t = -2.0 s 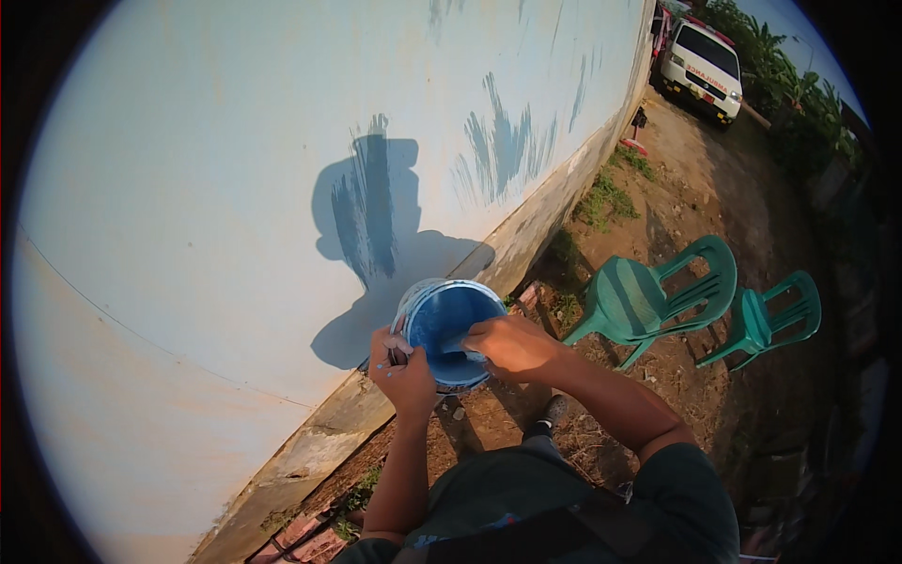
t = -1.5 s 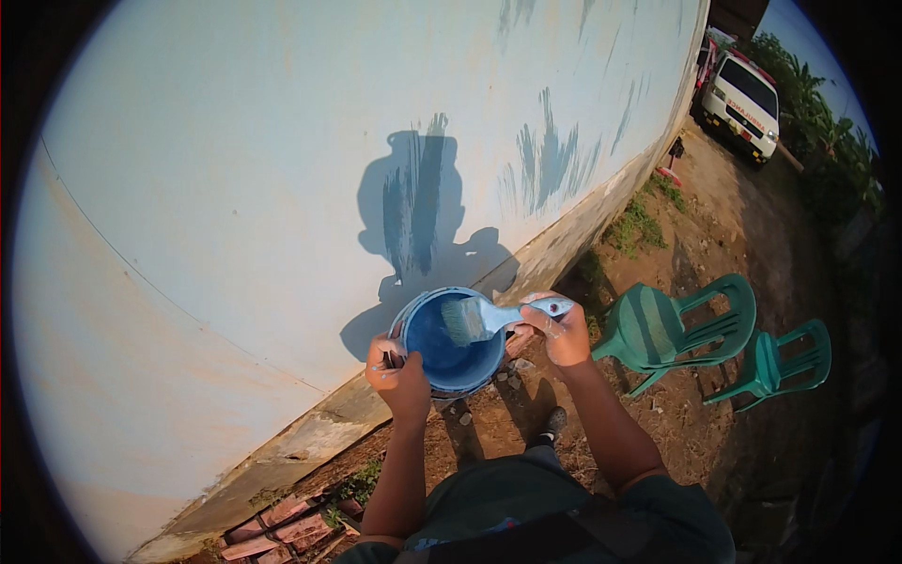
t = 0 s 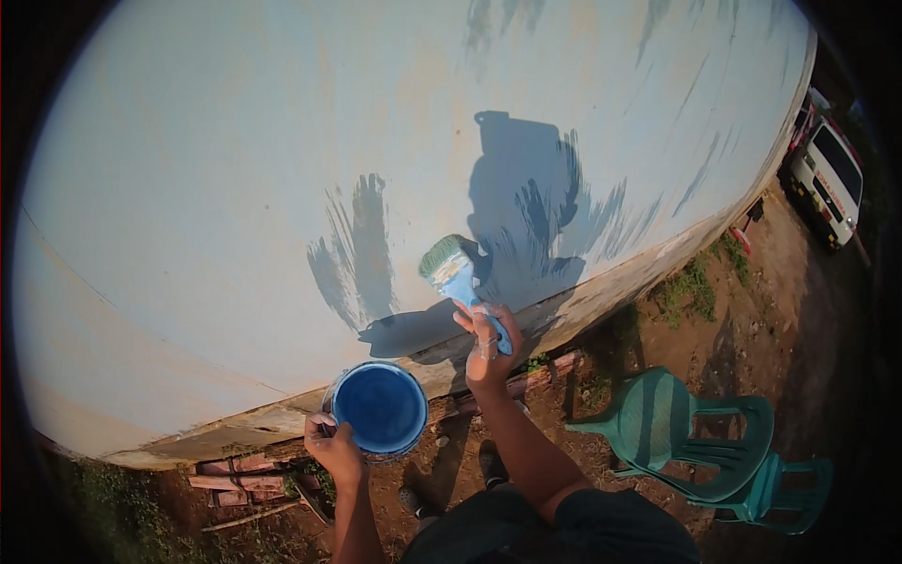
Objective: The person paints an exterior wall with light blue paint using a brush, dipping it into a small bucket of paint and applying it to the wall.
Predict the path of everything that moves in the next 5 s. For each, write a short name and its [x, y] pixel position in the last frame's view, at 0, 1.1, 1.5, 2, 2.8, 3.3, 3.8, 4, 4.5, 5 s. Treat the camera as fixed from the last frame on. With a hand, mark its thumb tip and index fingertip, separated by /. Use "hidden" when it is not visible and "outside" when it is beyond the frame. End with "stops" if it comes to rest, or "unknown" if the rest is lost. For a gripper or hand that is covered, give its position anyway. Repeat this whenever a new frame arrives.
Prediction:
small bucket of blue paint: [379, 407] [355, 383] [337, 377] [379, 384] [432, 360] [429, 365] [404, 372] [398, 382] [402, 380] [377, 389]
blue-handled paintbrush: [462, 286] [384, 400] [370, 387] [412, 372] [450, 352] [477, 335] [503, 201] [464, 264] [486, 215] [517, 215]
left hand: [348, 428]/[332, 430] [318, 410]/[318, 425] [323, 419]/[326, 436] [339, 405]/[337, 418] [381, 368]/[365, 359] [381, 367]/[369, 351] [359, 383]/[342, 373] [356, 394]/[340, 386] [361, 393]/[343, 385] [341, 409]/[322, 401]
right hand: [485, 313]/[479, 312] [432, 416]/[396, 406] [400, 403]/[371, 393] [442, 391]/[429, 378] [487, 384]/[461, 381] [506, 348]/[505, 328] [508, 237]/[506, 217] [475, 294]/[470, 280] [498, 254]/[493, 243] [520, 261]/[516, 247]

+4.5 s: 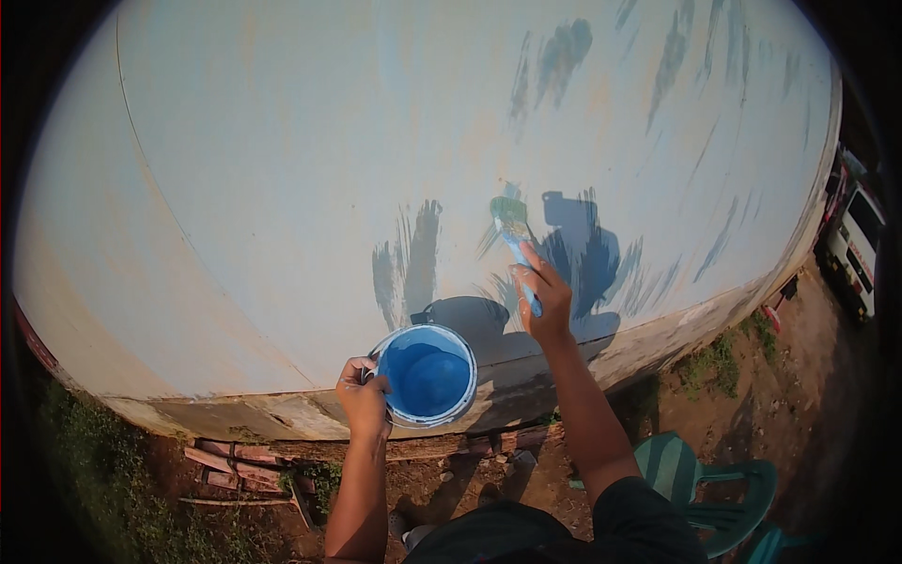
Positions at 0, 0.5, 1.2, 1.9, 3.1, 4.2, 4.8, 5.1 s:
small bucket of blue paint: [424, 375] [400, 380] [392, 420] [413, 451] [429, 443] [413, 466] [364, 457] [368, 452]
blue-handled paintbrush: [516, 248] [540, 251] [476, 277] [500, 271] [508, 347] [482, 290] [447, 428] [410, 454]
left hand: [386, 379]/[373, 367] [364, 390]/[350, 378] [363, 435]/[347, 427] [387, 468]/[371, 464] [401, 464]/[385, 463] [387, 493]/[374, 498] [342, 494]/[340, 504] [354, 492]/[360, 505]
right hand: [521, 282]/[518, 270] [539, 290]/[536, 276] [482, 319]/[467, 307] [502, 310]/[492, 301] [519, 364]/[509, 358] [483, 325]/[478, 324] [502, 411]/[476, 421] [448, 456]/[421, 468]

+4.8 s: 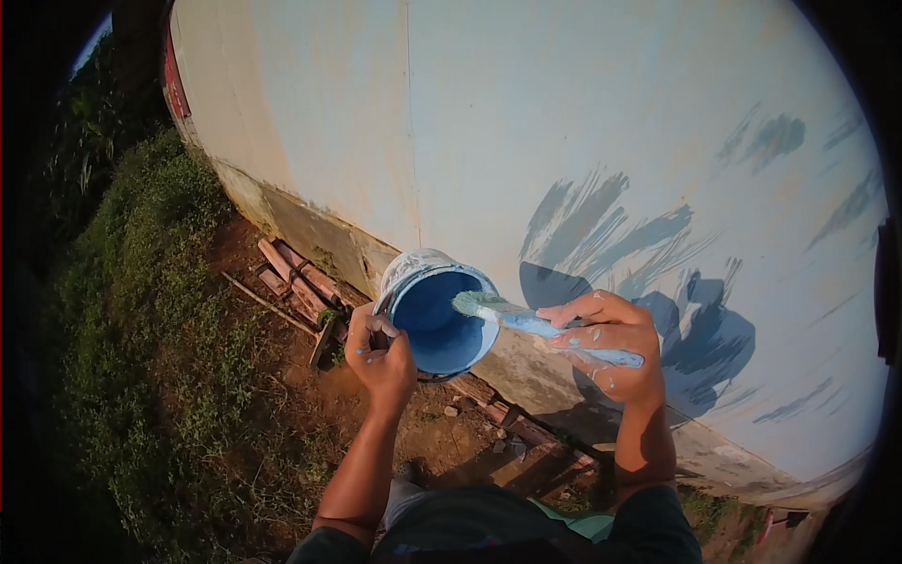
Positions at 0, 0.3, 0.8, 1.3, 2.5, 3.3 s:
small bucket of blue paint: [438, 314] [451, 306] [460, 324] [478, 348] [476, 375] [450, 379]
blue-handled paintbrush: [534, 324] [481, 332] [464, 364] [549, 360] [565, 370] [562, 357]
left hand: [393, 330]/[387, 333] [410, 329]/[408, 340] [428, 353]/[425, 370] [433, 352]/[429, 360] [445, 371]/[439, 367] [422, 369]/[414, 366]
right hand: [578, 348]/[562, 331] [505, 358]/[481, 348] [481, 375]/[464, 366] [573, 369]/[579, 359] [570, 381]/[568, 379] [561, 369]/[560, 367]

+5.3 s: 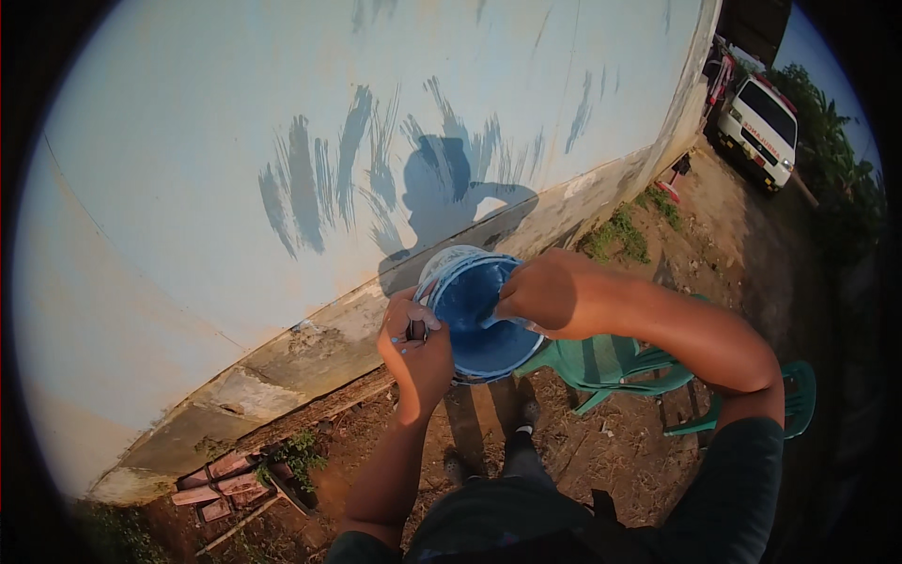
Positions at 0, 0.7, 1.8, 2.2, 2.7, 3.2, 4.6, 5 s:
small bucket of blue paint: [476, 313] [547, 312] [378, 347] [302, 377] [265, 361] [255, 364] [248, 374] [253, 372]
blue-handled paintbrush: [505, 316] [563, 316] [427, 328] [345, 353] [336, 313] [317, 306] [324, 309] [326, 303]
left hand: [437, 316]/[428, 323] [508, 305]/[500, 312] [344, 362]/[332, 369] [283, 397]/[273, 407] [247, 378]/[237, 383] [237, 368]/[227, 367] [230, 379]/[219, 377] [235, 377]/[224, 374]
right hand: [527, 320]/[506, 315] [593, 328]/[583, 327] [471, 309]/[457, 315] [368, 329]/[364, 336] [356, 310]/[349, 311] [329, 314]/[332, 309] [327, 312]/[332, 308] [332, 308]/[336, 303]

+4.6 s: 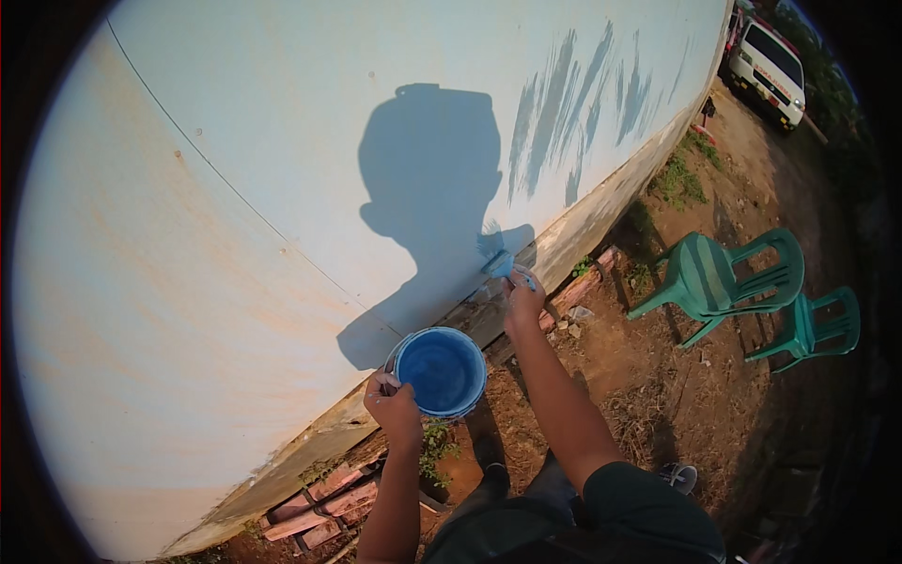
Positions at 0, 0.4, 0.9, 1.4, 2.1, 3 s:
small bucket of blue paint: [440, 372] [445, 367] [454, 361] [475, 353] [441, 357] [390, 400]
blue-handled paintbrush: [506, 269] [528, 258] [499, 227] [530, 360] [454, 370] [422, 355]
left hand: [408, 387]/[395, 390] [414, 382]/[400, 383] [421, 374]/[408, 374] [427, 363]/[412, 372] [396, 382]/[390, 399] [364, 419]/[352, 423]
right hand: [514, 271]/[514, 266] [542, 263]/[541, 256] [532, 231]/[526, 228] [559, 375]/[538, 361] [485, 388]/[477, 382] [466, 349]/[455, 357]

